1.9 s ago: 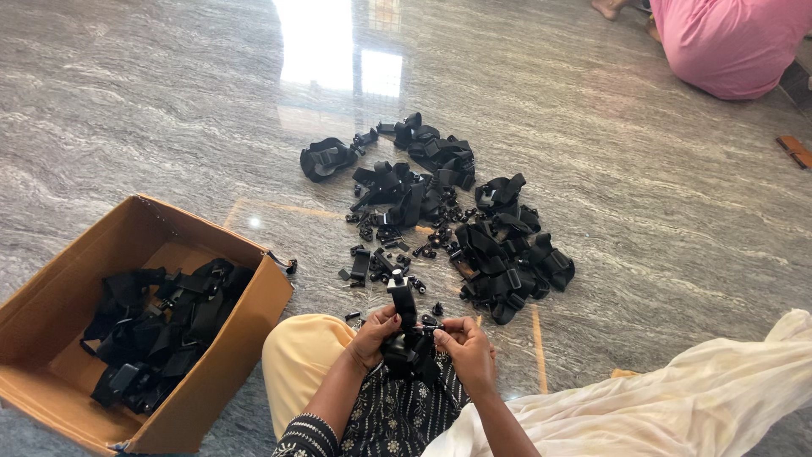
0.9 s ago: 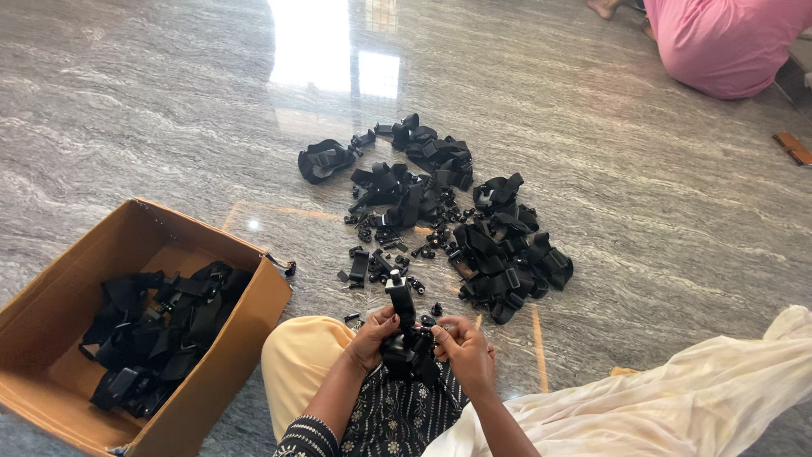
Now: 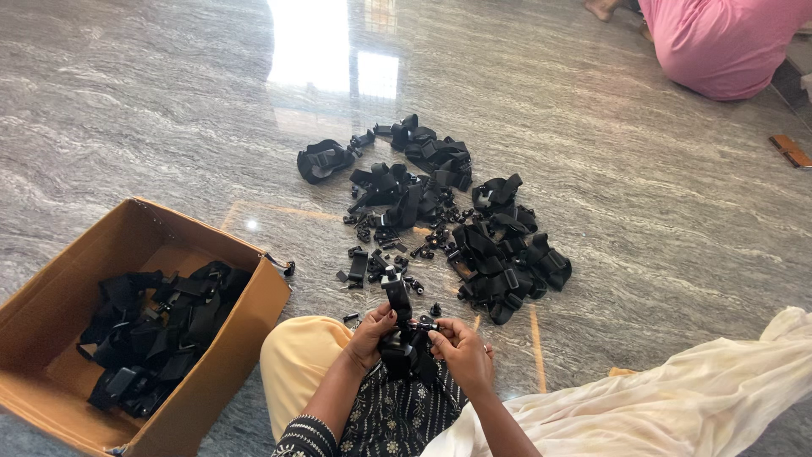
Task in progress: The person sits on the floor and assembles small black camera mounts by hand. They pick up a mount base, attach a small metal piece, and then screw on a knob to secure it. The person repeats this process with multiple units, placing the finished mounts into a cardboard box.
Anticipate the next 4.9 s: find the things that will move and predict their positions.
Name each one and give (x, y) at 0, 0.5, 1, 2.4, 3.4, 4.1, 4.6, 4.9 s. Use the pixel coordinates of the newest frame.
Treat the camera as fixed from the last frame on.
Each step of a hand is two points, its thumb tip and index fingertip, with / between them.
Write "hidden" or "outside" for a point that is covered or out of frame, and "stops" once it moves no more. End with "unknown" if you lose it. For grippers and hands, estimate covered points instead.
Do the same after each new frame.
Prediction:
black thumbscrew knob: (431, 328) (430, 330) (432, 325) (434, 333) (432, 333) (434, 343) (460, 356) (470, 373)
left hand: (394, 312)/(404, 307) (398, 315)/(409, 310) (397, 314)/(408, 308) (401, 321)/(412, 313) (400, 323)/(413, 314) (390, 304)/(415, 290) (391, 305)/(428, 291) (393, 309)/(430, 291)
right hand: (431, 331)/(436, 324) (432, 329)/(441, 351) (437, 331)/(435, 322) (442, 340)/(452, 314) (445, 339)/(455, 316) (436, 353)/(441, 336) (470, 375)/(480, 363) (472, 378)/(470, 364)

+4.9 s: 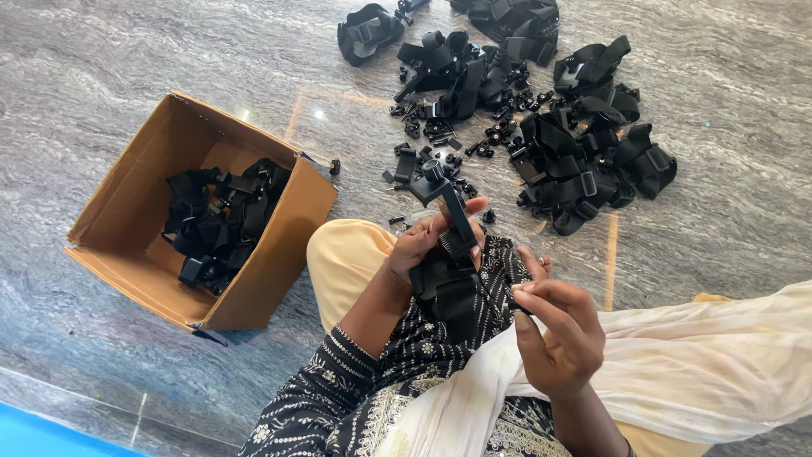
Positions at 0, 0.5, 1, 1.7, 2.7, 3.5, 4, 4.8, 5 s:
left hand: (432, 227)/(483, 202) (448, 231)/(479, 223) (440, 227)/(479, 236) (445, 250)/(485, 248) (450, 247)/(496, 256) (451, 247)/(484, 241) (427, 228)/(464, 218) (434, 223)/(476, 233) (437, 222)/(479, 233)
right hand: (523, 310)/(520, 296) (474, 287)/(491, 293) (487, 280)/(491, 294) (490, 295)/(486, 299) (493, 296)/(487, 301) (502, 285)/(501, 302) stops

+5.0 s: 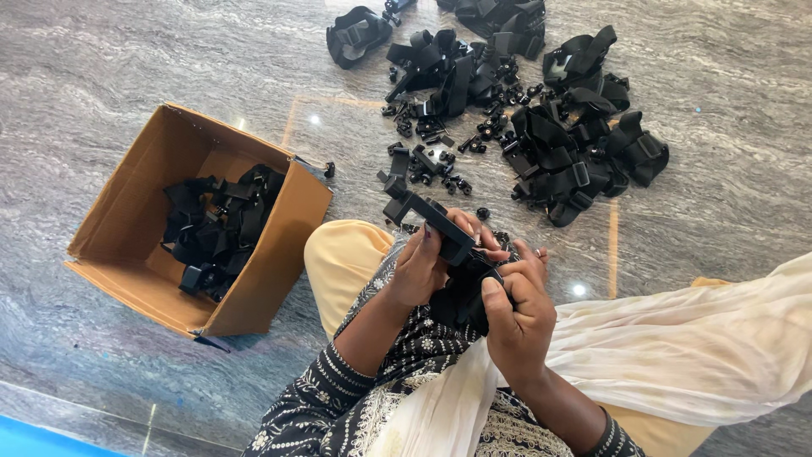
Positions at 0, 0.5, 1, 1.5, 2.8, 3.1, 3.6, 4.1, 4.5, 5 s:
black phone mount with head strap: (453, 258) (455, 257) (454, 257) (456, 257) (458, 258) (459, 254) (460, 251) (460, 248) (461, 251) (470, 241)
black thumbscrew knob: hidden hidden hidden (583, 273) (503, 280) (504, 276) (503, 265) (501, 250) (490, 244) (495, 241)
left hand: (428, 225)/(470, 235) (432, 222)/(473, 236) (429, 222)/(470, 238) (434, 219)/(473, 239) (445, 230)/(476, 236) (445, 229)/(471, 236) (443, 217)/(467, 221) (439, 212)/(465, 212) (439, 213)/(464, 212) (455, 218)/(470, 225)
right hand: (490, 283)/(497, 307) (489, 283)/(493, 302) (481, 284)/(495, 307) (567, 279)/(568, 244) (497, 293)/(522, 279) (494, 286)/(519, 273) (513, 278)/(523, 256) (512, 265)/(518, 246) (504, 250)/(516, 225) (505, 251)/(504, 243)

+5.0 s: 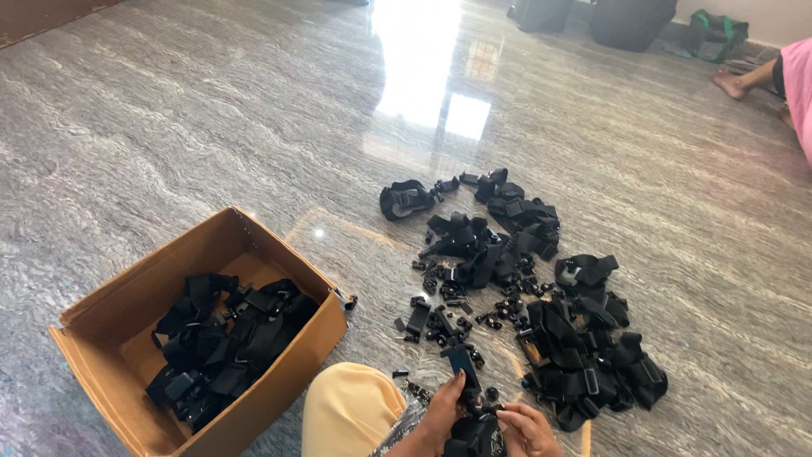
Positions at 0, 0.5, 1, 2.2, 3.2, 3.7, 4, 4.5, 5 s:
right hand: (502, 423)/(502, 413) (496, 412)/(502, 398) (491, 399)/(501, 391) (500, 407)/(507, 391) (498, 405)/(505, 395) (489, 406)/(492, 395) (496, 410)/(500, 396) (497, 405)/(500, 391) (502, 410)/(510, 393)

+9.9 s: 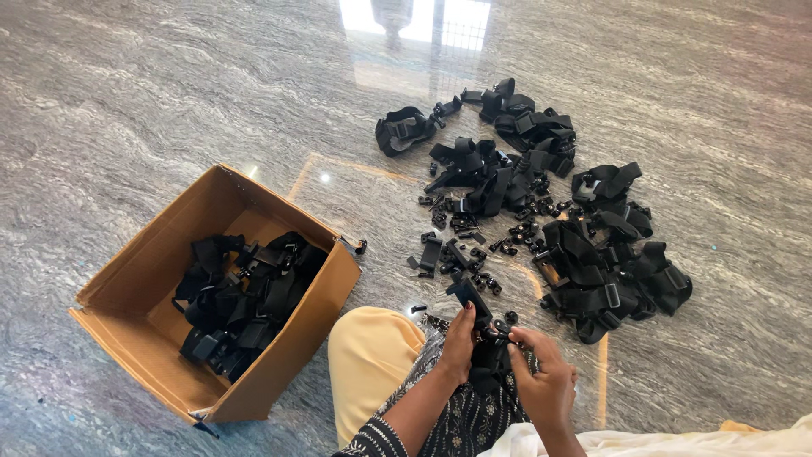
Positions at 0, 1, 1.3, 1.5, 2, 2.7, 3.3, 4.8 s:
right hand: (514, 348)/(517, 330) (516, 344)/(518, 327) (516, 341)/(515, 324) (512, 345)/(511, 327) (518, 344)/(514, 322) (513, 350)/(522, 318) (514, 347)/(521, 330) (514, 349)/(518, 313)

